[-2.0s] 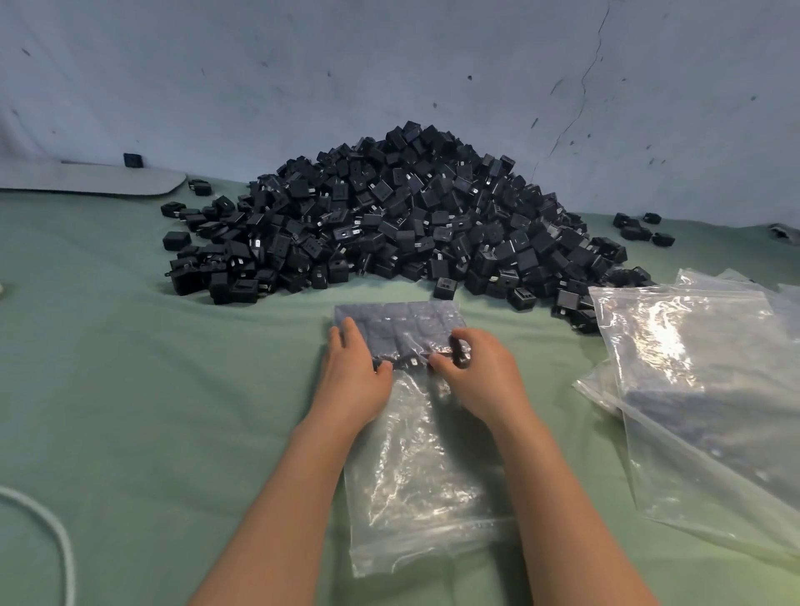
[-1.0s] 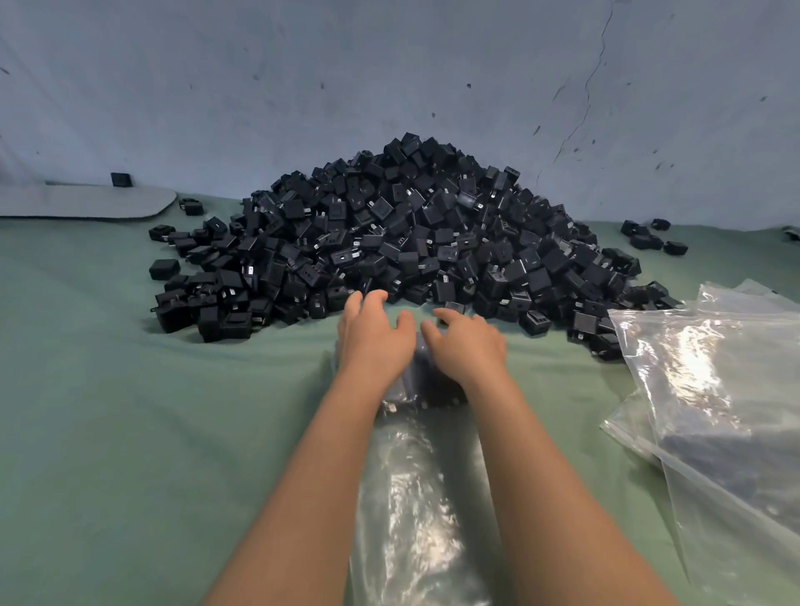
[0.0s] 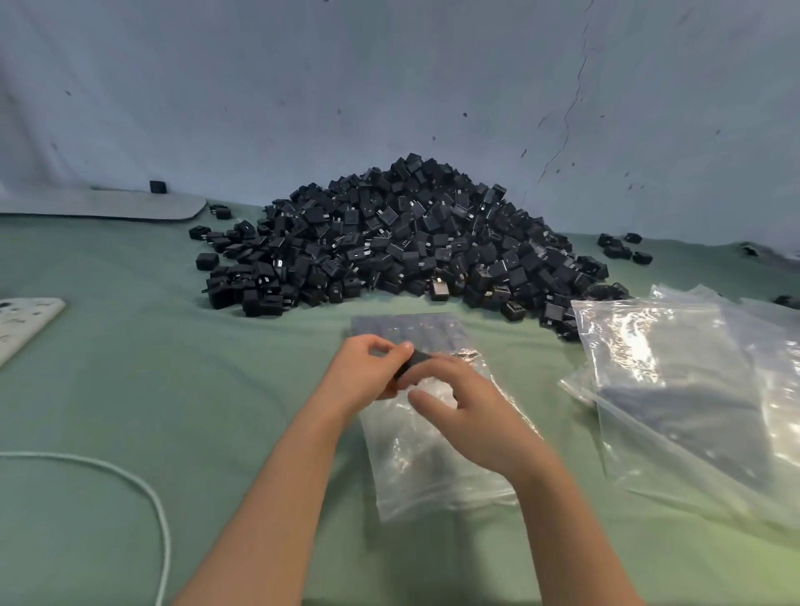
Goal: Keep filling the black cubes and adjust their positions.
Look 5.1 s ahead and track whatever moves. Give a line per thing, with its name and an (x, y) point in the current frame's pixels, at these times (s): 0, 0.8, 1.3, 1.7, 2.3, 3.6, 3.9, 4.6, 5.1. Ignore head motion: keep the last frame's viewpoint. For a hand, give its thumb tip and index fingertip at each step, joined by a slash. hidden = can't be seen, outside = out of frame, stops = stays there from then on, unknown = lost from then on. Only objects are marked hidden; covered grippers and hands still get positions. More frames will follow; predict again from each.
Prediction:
clear zip bag with rows of black cubes: (431, 412) (436, 399) (439, 397) (447, 406) (445, 409) (444, 413) (437, 413) (427, 421) (425, 422)
black cube charger plug: (411, 364) (465, 458) (419, 420) (391, 397) (382, 381) stops
left hand: (411, 341)/(405, 352) (448, 418)/(457, 401) (460, 439)/(467, 396) (368, 333)/(374, 325) (363, 355)/(369, 341) (375, 361)/(357, 335) (364, 355)/(343, 331) (366, 362)/(375, 346) (367, 357)/(368, 342)
right hand: (409, 391)/(393, 381) (453, 461)/(433, 438) (440, 451)/(424, 444) (414, 433)/(384, 416) (378, 395)/(371, 396) (417, 520)/(389, 514) (461, 327)/(454, 317) (457, 353)/(461, 337) (456, 345)/(457, 334)

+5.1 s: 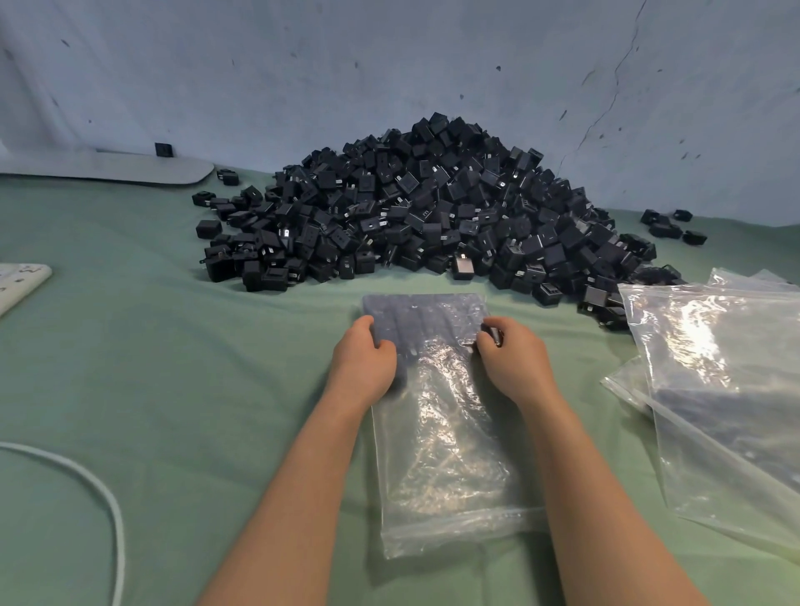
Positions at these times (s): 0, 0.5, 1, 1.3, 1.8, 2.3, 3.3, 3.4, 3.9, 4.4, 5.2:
clear zip bag with rows of black cubes: (442, 416) (443, 420) (436, 409) (436, 409) (436, 409) (454, 393) (459, 386) (460, 384) (466, 398) stops
black cube charger plug: (462, 266) (462, 266) (460, 261) (461, 262) (434, 309) (550, 427) (512, 465) (495, 449) (430, 385) (427, 372) (422, 367)
left hand: (379, 342)/(382, 324) (370, 312)/(378, 306) (383, 255)/(369, 243) (409, 244)/(401, 237) (434, 272)/(432, 294) (491, 518)/(479, 479) (499, 454)/(490, 454) (502, 452)/(492, 456) (397, 321)/(407, 318) (390, 350)/(387, 329) (390, 351)/(383, 328)
right hand: (483, 332)/(483, 319) (476, 308)/(478, 294) (453, 273)/(449, 265) (446, 271)/(449, 261) (435, 320)/(405, 301) (550, 444)/(531, 421) (476, 479)/(474, 465) (477, 479)/(470, 471) (443, 428)/(418, 399) (422, 391)/(434, 378) (412, 385)/(428, 349)

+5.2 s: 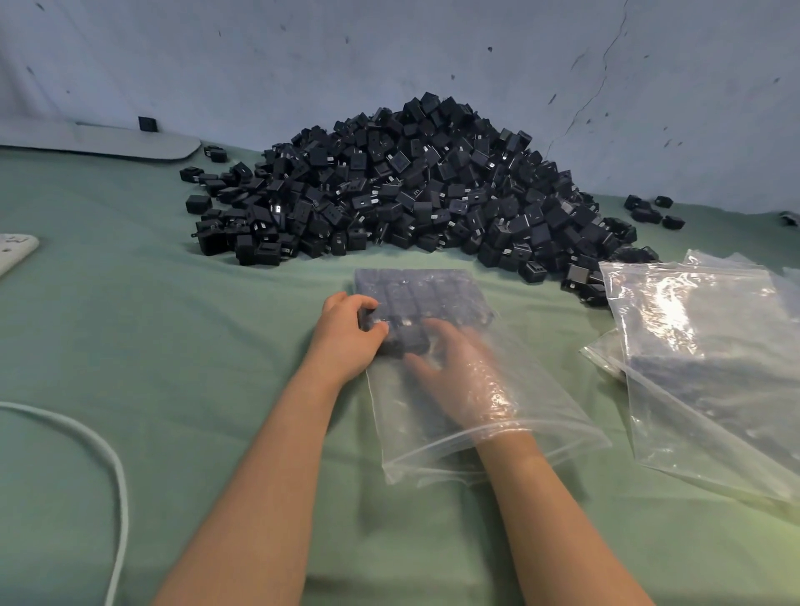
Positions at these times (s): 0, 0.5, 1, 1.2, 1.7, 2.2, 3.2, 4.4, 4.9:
left hand: (382, 321)/(375, 300) (383, 317)/(367, 296) (363, 309)/(360, 294) (352, 312)/(357, 299) (372, 318)/(361, 298) (365, 317)/(358, 296) (366, 311)/(358, 295) (375, 314)/(362, 296) (382, 317)/(366, 296)

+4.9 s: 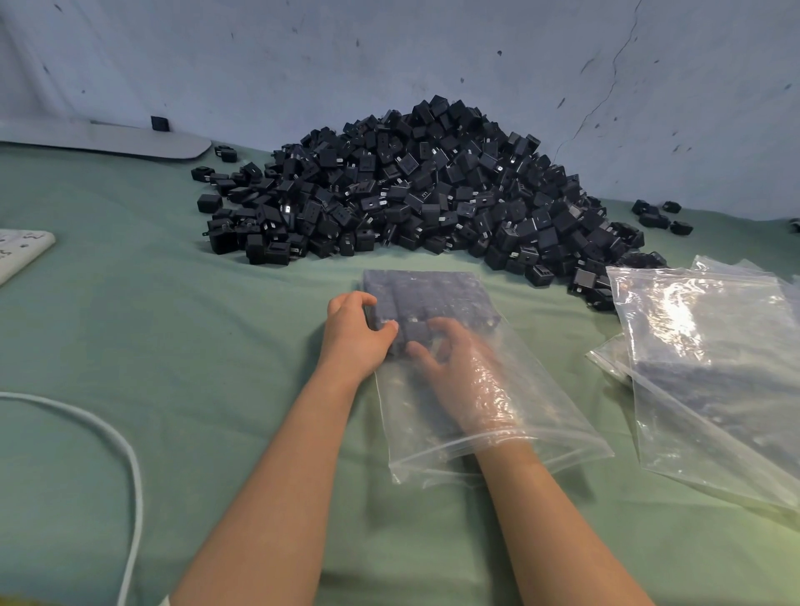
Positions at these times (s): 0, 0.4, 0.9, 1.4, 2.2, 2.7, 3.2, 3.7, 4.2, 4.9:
clear zip bag with rows of black cubes: (458, 374) (456, 375) (456, 373) (456, 373) (453, 378) (449, 377) (449, 377) (449, 377) (445, 354) (454, 369)
black cube charger plug: hidden hidden hidden hidden hidden (525, 255) (469, 265) (475, 326) (511, 410) (458, 349)
left hand: (390, 318)/(374, 296) (370, 307)/(361, 293) (359, 312)/(363, 298) (359, 311)/(363, 297) (437, 273)/(433, 263) (473, 244)/(476, 241) (467, 244)/(468, 249) (462, 297)/(453, 319) (467, 384)/(461, 401) (430, 292)/(427, 278)
right hand: (411, 339)/(424, 322) (409, 342)/(430, 320) (402, 341)/(429, 321) (401, 340)/(428, 321) (509, 269)/(493, 269) (502, 258)/(511, 247) (468, 260)/(459, 240) (461, 353)/(451, 317) (511, 405)/(499, 411) (438, 379)/(421, 358)

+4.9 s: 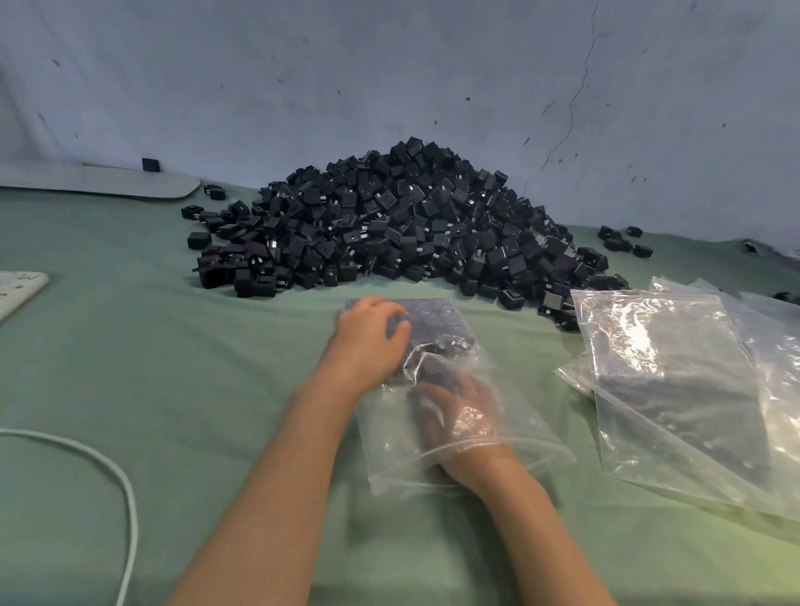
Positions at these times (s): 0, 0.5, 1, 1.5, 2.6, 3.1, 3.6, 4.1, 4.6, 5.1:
black cube charger plug: (434, 371) (432, 365) (430, 364) (429, 364) (424, 366) (423, 365) (421, 361) stops
left hand: (406, 319)/(404, 306) (394, 341)/(378, 316) (405, 348)/(379, 314) (406, 348)/(379, 313) (405, 349)/(372, 311) (413, 358)/(374, 311) (408, 364)/(377, 308) (384, 335)/(356, 304) (367, 317)/(355, 305) (365, 313)/(364, 308)
right hand: (416, 400)/(401, 381) (429, 378)/(442, 364) (431, 368)/(424, 357) (418, 372)/(417, 359) (438, 380)/(443, 371) (442, 329)/(425, 323) (424, 355)/(415, 349) (408, 363)/(413, 350) stops

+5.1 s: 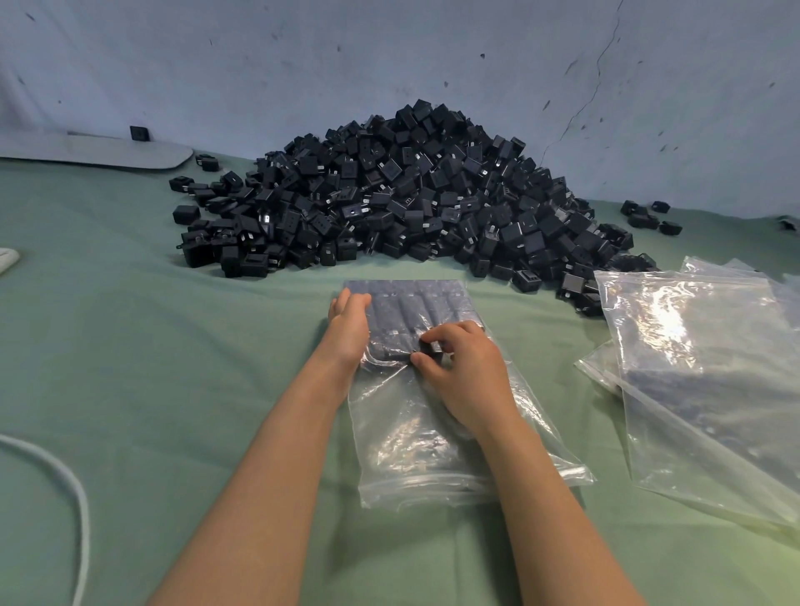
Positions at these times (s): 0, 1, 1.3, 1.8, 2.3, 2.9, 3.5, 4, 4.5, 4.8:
left hand: (364, 296)/(363, 290) (363, 298)/(378, 302) (345, 296)/(362, 304) (344, 283)/(371, 300) (334, 282)/(353, 294) (329, 266)/(366, 282) (324, 275)/(344, 288) (334, 272)/(379, 299) (336, 271)/(341, 284) (335, 267)/(353, 286)
right hand: (413, 352)/(419, 336) (413, 347)/(416, 339) (384, 353)/(389, 337) (372, 352)/(379, 344) (370, 353)/(377, 341) (364, 349)/(365, 339) (394, 345)/(397, 332) (378, 351)/(387, 344) (449, 346)/(435, 337) (449, 345)/(431, 337)

